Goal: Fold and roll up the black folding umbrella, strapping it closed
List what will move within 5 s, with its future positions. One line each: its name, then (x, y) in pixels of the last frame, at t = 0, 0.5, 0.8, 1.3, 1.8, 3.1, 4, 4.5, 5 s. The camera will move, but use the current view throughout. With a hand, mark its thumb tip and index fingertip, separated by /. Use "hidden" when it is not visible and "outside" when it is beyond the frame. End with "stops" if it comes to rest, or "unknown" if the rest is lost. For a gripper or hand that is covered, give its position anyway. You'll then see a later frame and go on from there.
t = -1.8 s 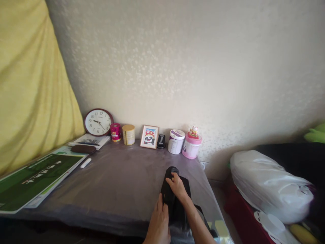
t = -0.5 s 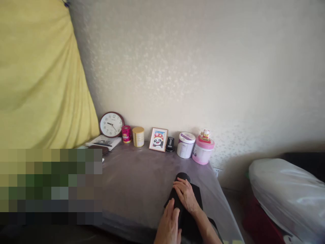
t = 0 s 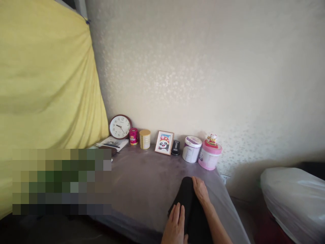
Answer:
left hand: (184, 239)/(182, 207) (178, 243)/(181, 208) outside/(181, 207) stops
right hand: (193, 178)/(190, 179) (208, 202)/(205, 208) (207, 204)/(206, 205) (195, 194)/(194, 191) (182, 189)/(182, 186) (181, 191)/(176, 192) (202, 196)/(199, 196) (190, 194)/(192, 187) (184, 192)/(186, 185)

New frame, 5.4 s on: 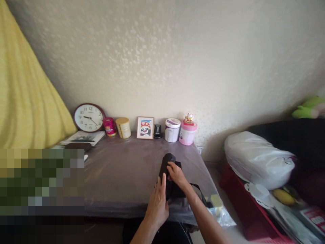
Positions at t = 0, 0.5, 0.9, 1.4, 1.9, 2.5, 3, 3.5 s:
left hand: (162, 202)/(163, 176) (163, 201)/(164, 178) (163, 200)/(163, 180) (162, 199)/(161, 181) (163, 199)/(161, 180) (163, 199)/(159, 180) (162, 199)/(160, 180) (164, 204)/(163, 183)
right hand: (168, 166)/(166, 163) (167, 168)/(165, 164) (166, 169)/(164, 166) (178, 175)/(178, 168) (181, 168)/(178, 165) (178, 169)/(172, 166) (175, 167)/(173, 165) (162, 167)/(171, 162)

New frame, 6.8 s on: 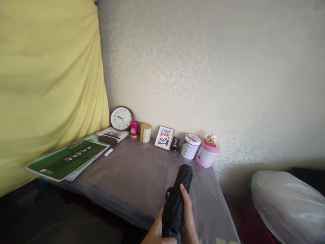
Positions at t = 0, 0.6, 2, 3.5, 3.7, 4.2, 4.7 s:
black folding umbrella: (177, 199) (176, 199) (175, 198) (170, 200) (171, 199) (172, 199) (168, 196)
left hand: (176, 241)/(169, 203) (171, 234)/(169, 200) (162, 218)/(167, 193) (154, 220)/(158, 200) (155, 226)/(162, 201) (152, 225)/(161, 200) (146, 204)/(150, 187)
right hand: (182, 186)/(175, 188) (180, 186)/(175, 186) (176, 197)/(178, 188) (180, 187)/(177, 185) (174, 194)/(168, 186) (192, 200)/(189, 196) (198, 205)/(194, 202)

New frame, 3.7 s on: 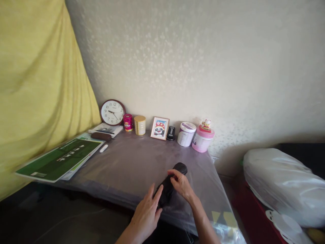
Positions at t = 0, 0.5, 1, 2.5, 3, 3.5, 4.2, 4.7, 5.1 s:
black folding umbrella: (170, 184) (171, 184) (167, 182) (174, 175) (175, 176) (182, 185) (183, 189) (184, 188) (181, 187)
left hand: (156, 208)/(161, 186) (154, 208)/(161, 186) (146, 191)/(149, 175) (157, 199)/(155, 199) (163, 198)/(163, 195) (160, 199)/(168, 183) (163, 208)/(167, 182) (164, 213)/(172, 193) (165, 213)/(166, 192)
right hand: (173, 179)/(167, 173) (190, 182)/(187, 179) (195, 186)/(192, 184) unknown

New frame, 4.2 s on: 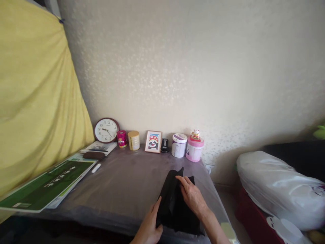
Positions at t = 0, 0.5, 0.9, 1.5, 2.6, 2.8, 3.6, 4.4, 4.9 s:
left hand: (158, 227)/(161, 196) (160, 233)/(167, 209) (161, 233)/(161, 208) (163, 229)/(170, 201) (162, 232)/(167, 201) (163, 239)/(166, 201) (165, 239)/(165, 203) (171, 228)/(170, 201) (166, 227)/(169, 201)
right hand: (183, 185)/(176, 178) (172, 179)/(167, 180) (169, 185)/(165, 181) (177, 199)/(172, 192) (190, 175)/(189, 174) (195, 189)/(197, 188) (168, 182)/(169, 184) (165, 186)/(161, 187) (164, 188)/(160, 190)

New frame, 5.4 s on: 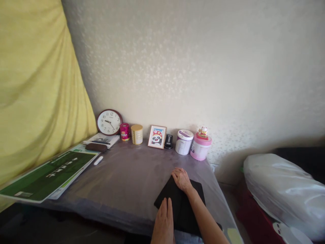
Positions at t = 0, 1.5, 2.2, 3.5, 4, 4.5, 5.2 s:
left hand: (167, 240)/(169, 200) (165, 236)/(168, 201) (169, 224)/(170, 205) (168, 236)/(172, 198) (167, 232)/(171, 198) stops
right hand: (173, 173)/(170, 176) (175, 179)/(174, 177) (169, 182)/(169, 177) (178, 170)/(175, 170) unknown

